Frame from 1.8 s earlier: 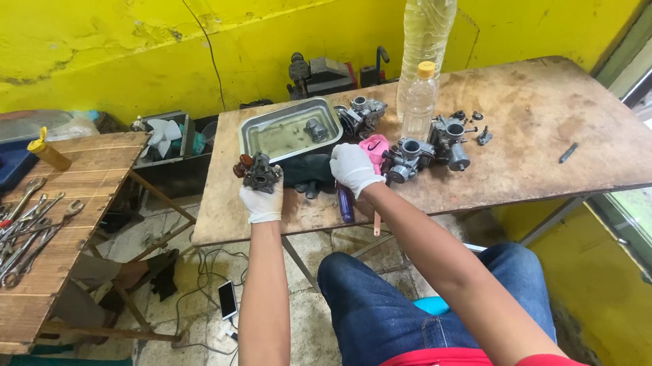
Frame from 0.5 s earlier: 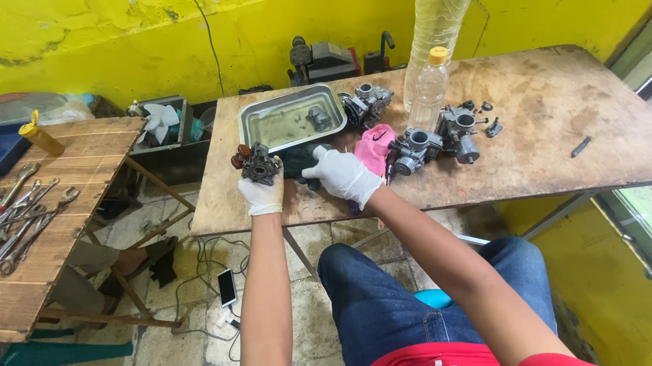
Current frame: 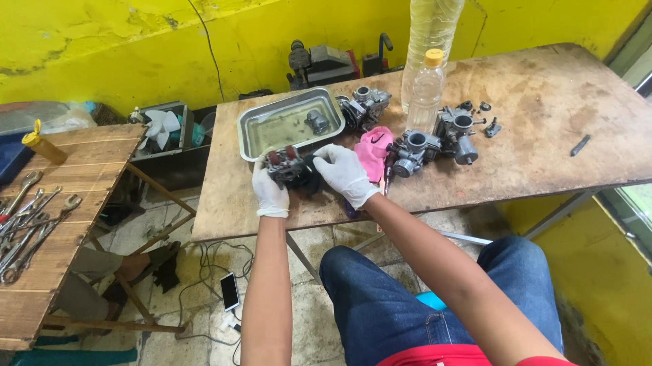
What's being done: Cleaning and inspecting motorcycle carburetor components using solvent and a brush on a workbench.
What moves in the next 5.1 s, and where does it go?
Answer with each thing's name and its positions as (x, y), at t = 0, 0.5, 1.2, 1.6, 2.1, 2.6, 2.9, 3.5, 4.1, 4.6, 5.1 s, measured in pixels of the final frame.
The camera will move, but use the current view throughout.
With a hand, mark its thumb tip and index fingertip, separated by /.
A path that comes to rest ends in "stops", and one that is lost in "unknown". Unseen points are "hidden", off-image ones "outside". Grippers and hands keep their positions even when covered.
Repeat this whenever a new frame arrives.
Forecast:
left hand: (274, 166)/(268, 149) (280, 170)/(282, 148) stops
right hand: (314, 161)/(313, 156) (321, 160)/(316, 153) (317, 173)/(312, 171) (320, 175)/(314, 169) (313, 172)/(310, 168) (339, 151)/(332, 145) (352, 157)/(350, 155) (354, 166)/(356, 162) (324, 162)/(320, 162) (330, 171)/(324, 164) (325, 166)/(320, 161)

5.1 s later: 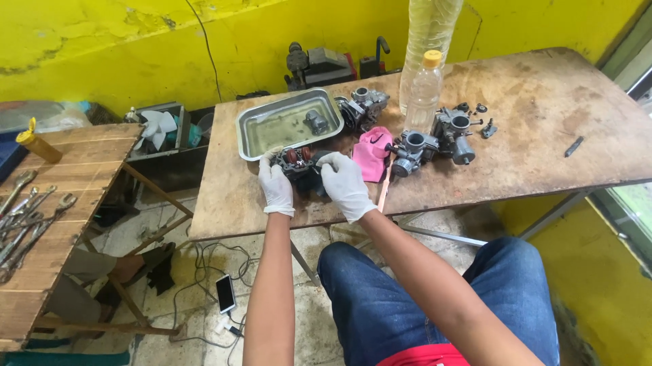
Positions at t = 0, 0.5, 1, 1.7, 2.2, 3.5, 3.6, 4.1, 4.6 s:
right hand: (323, 164)/(318, 160) (312, 172)/(310, 172) (323, 169)/(316, 161) (319, 171)/(314, 164) (318, 172)/(314, 166) (319, 176)/(316, 169) stops

